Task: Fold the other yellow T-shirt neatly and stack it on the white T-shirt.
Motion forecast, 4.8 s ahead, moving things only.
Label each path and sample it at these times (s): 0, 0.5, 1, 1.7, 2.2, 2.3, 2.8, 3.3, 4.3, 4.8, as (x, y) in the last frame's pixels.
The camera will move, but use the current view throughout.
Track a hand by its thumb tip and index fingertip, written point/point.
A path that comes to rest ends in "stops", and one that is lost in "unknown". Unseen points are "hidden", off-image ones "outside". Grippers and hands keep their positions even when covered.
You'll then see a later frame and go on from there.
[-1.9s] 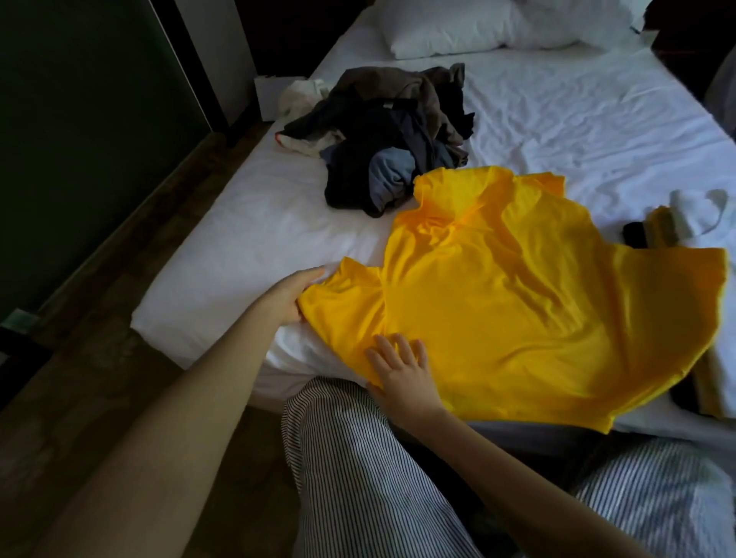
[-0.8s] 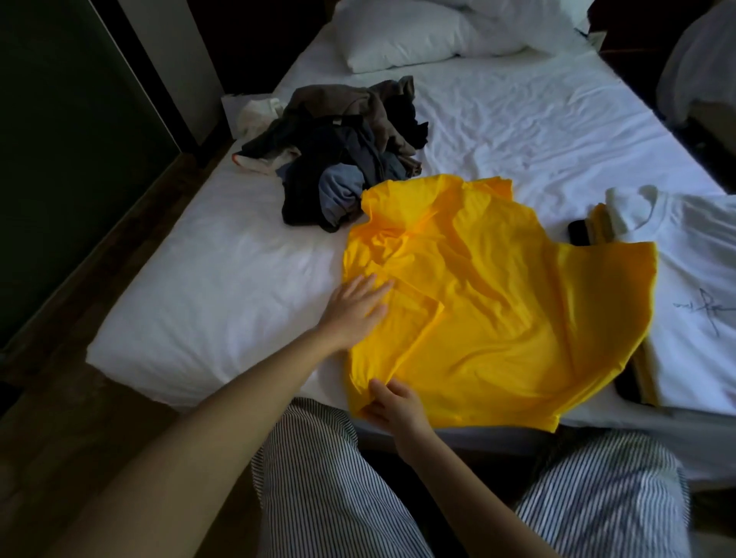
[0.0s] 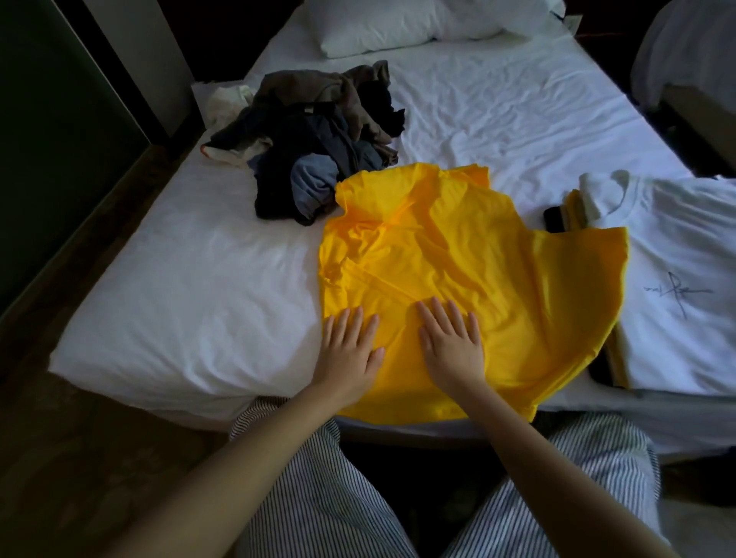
yellow T-shirt: (449, 288) (448, 276) (456, 275) (425, 293) (427, 299) (431, 300) (418, 299) (419, 301) (427, 307) (456, 375)
left hand: (385, 341)/(375, 315) (570, 270)/(565, 277) (599, 259)/(610, 260) (454, 263)/(436, 280) (416, 288)/(402, 275) (410, 307)/(398, 284) (360, 358)/(355, 339) (334, 353)/(337, 352) (303, 349)/(317, 352) (283, 418)/(272, 416)
right hand: (420, 328)/(420, 299) (585, 349)/(599, 330) (580, 362)/(580, 348) (530, 383)/(539, 349) (542, 399)/(532, 344) (536, 388)/(530, 338) (523, 361)/(533, 374) (517, 355)/(512, 356) (564, 349)/(566, 371) outside/(683, 391)

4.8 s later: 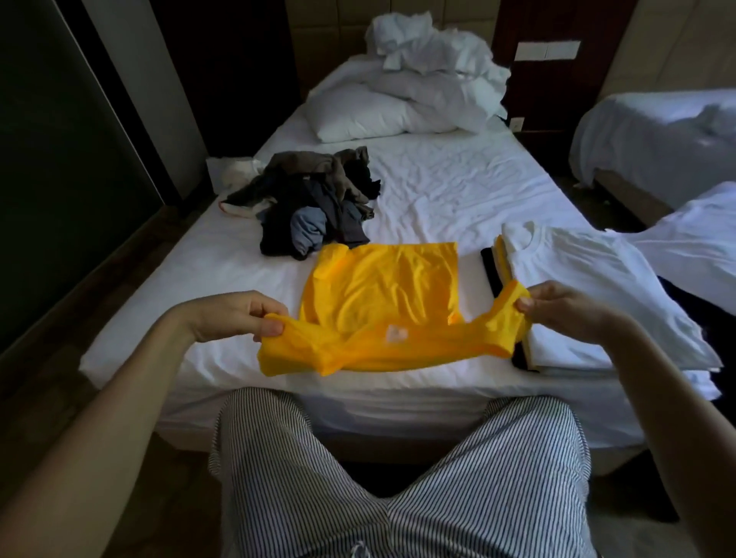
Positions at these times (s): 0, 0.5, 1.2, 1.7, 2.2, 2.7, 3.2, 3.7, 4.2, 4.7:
yellow T-shirt: (389, 313) (388, 301) (384, 316) (382, 308) (380, 298) (382, 309) (388, 316) (389, 324) (386, 320) (387, 312)
left hand: (289, 326)/(280, 339) (311, 249)/(317, 252) (328, 254)/(323, 252) (302, 266)/(295, 274) (319, 333)/(309, 352) (306, 336)/(307, 342) (320, 304)/(301, 301) (320, 265)/(318, 274) (315, 268)/(303, 266) (327, 309)/(316, 301)
right hand: (529, 306)/(514, 321) (471, 234)/(475, 251) (438, 247)/(435, 256) (450, 261)/(450, 267) (447, 329)/(459, 339) (459, 342)/(476, 356) (461, 312)/(471, 312) (455, 267)/(459, 267) (450, 259)/(455, 260) (455, 324)/(461, 335)

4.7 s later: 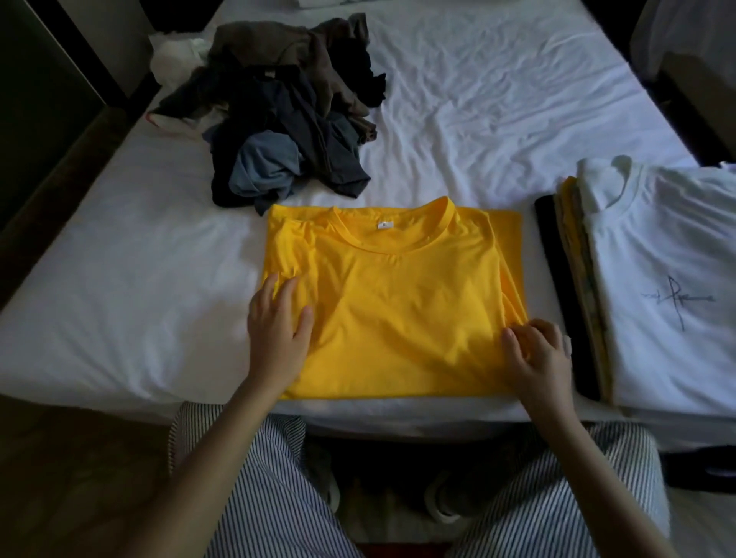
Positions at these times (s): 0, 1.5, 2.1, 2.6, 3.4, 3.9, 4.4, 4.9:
yellow T-shirt: (397, 305) (397, 305) (397, 305) (403, 305) (397, 306) (407, 279) (449, 115) (411, 276)
left hand: (308, 305)/(294, 285) (314, 278)/(301, 251) (409, 270)/(408, 236) (413, 266)/(390, 217) (405, 228)/(386, 220) (380, 165)/(365, 168) (364, 47)/(354, 40) (349, 298)/(349, 294)
right hand: (499, 332)/(502, 338) (471, 296)/(488, 269) (385, 380)/(390, 365) (373, 373)/(394, 382) (386, 369)/(389, 369) (489, 280)/(479, 279) (574, 37)/(562, 40) (485, 311)/(478, 323)

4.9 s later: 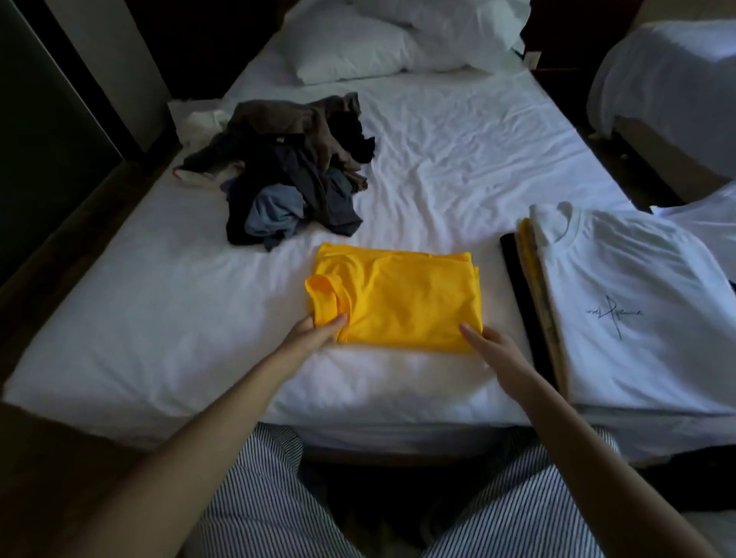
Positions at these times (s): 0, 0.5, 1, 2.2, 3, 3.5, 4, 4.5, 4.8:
yellow T-shirt: (397, 299) (395, 313) (398, 306) (400, 306) (397, 303) (392, 322) stops
left hand: (345, 318)/(344, 315) (323, 306)/(324, 310) (307, 292)/(312, 296) (346, 243)/(340, 243) (315, 317)/(308, 328) (308, 330)/(290, 317) (381, 292)/(379, 267) (308, 295)/(298, 272) (338, 295)/(325, 272)
right hand: (459, 327)/(455, 339) (467, 321)/(465, 330) (484, 270)/(478, 277) (463, 254)/(461, 259) (479, 333)/(476, 340) (482, 349)/(489, 334) (413, 310)/(414, 283) (432, 299)/(440, 276) (442, 314)/(446, 290)

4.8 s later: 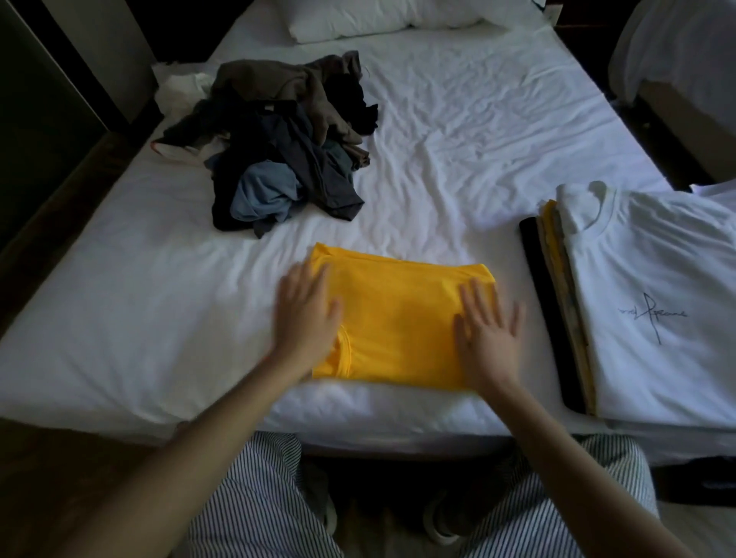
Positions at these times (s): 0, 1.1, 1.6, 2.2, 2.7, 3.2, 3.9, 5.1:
yellow T-shirt: (399, 320) (397, 319) (437, 272) (664, 278) (634, 312) (604, 305) (594, 308) (655, 284)
left hand: (336, 291)/(322, 264) (333, 298)/(311, 302) (384, 225)/(371, 207) (720, 165)/(710, 146) (614, 273)/(576, 273) (589, 266)/(591, 270) (605, 254)/(592, 250) (647, 313)/(647, 274)
right hand: (454, 313)/(458, 284) (474, 298)/(475, 310) (542, 277)/(526, 273) outside outside outside outside (676, 310)/(680, 284)

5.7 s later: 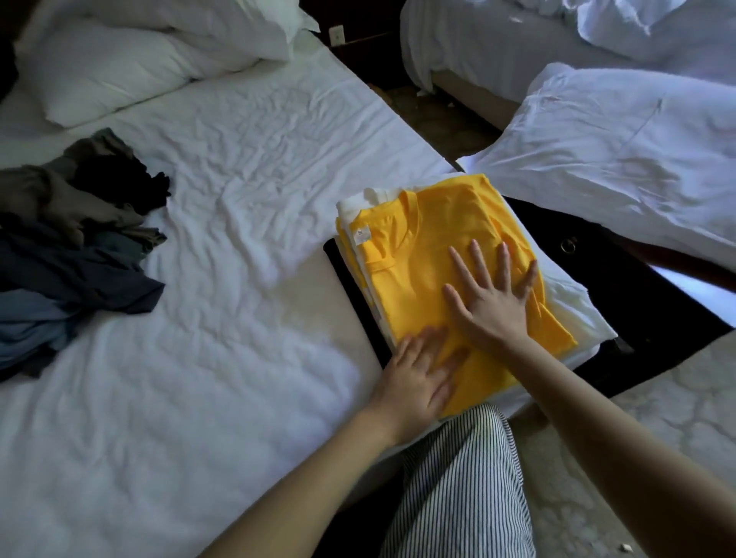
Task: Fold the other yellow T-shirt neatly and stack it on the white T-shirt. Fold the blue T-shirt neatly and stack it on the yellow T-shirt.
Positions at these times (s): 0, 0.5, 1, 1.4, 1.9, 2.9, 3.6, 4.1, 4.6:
blue T-shirt: (32, 328) (32, 328) (32, 328) (65, 353) (128, 426) (46, 250) (44, 162) (46, 150) (6, 310)
black garment: (67, 270) (67, 270) (67, 270) (57, 297) (80, 365) outside outside stops
left hand: (458, 378)/(461, 356) (155, 375)/(149, 346) (50, 332)/(29, 322) (87, 381)/(103, 380) (144, 440)/(114, 447) outside (15, 80)/(24, 52) outside outside
right hand: (445, 286)/(454, 245) (209, 373)/(210, 333) (151, 368)/(156, 334) (152, 365)/(160, 337) (164, 392)/(164, 405) (96, 135)/(73, 156) outside outside (190, 196)/(189, 214)

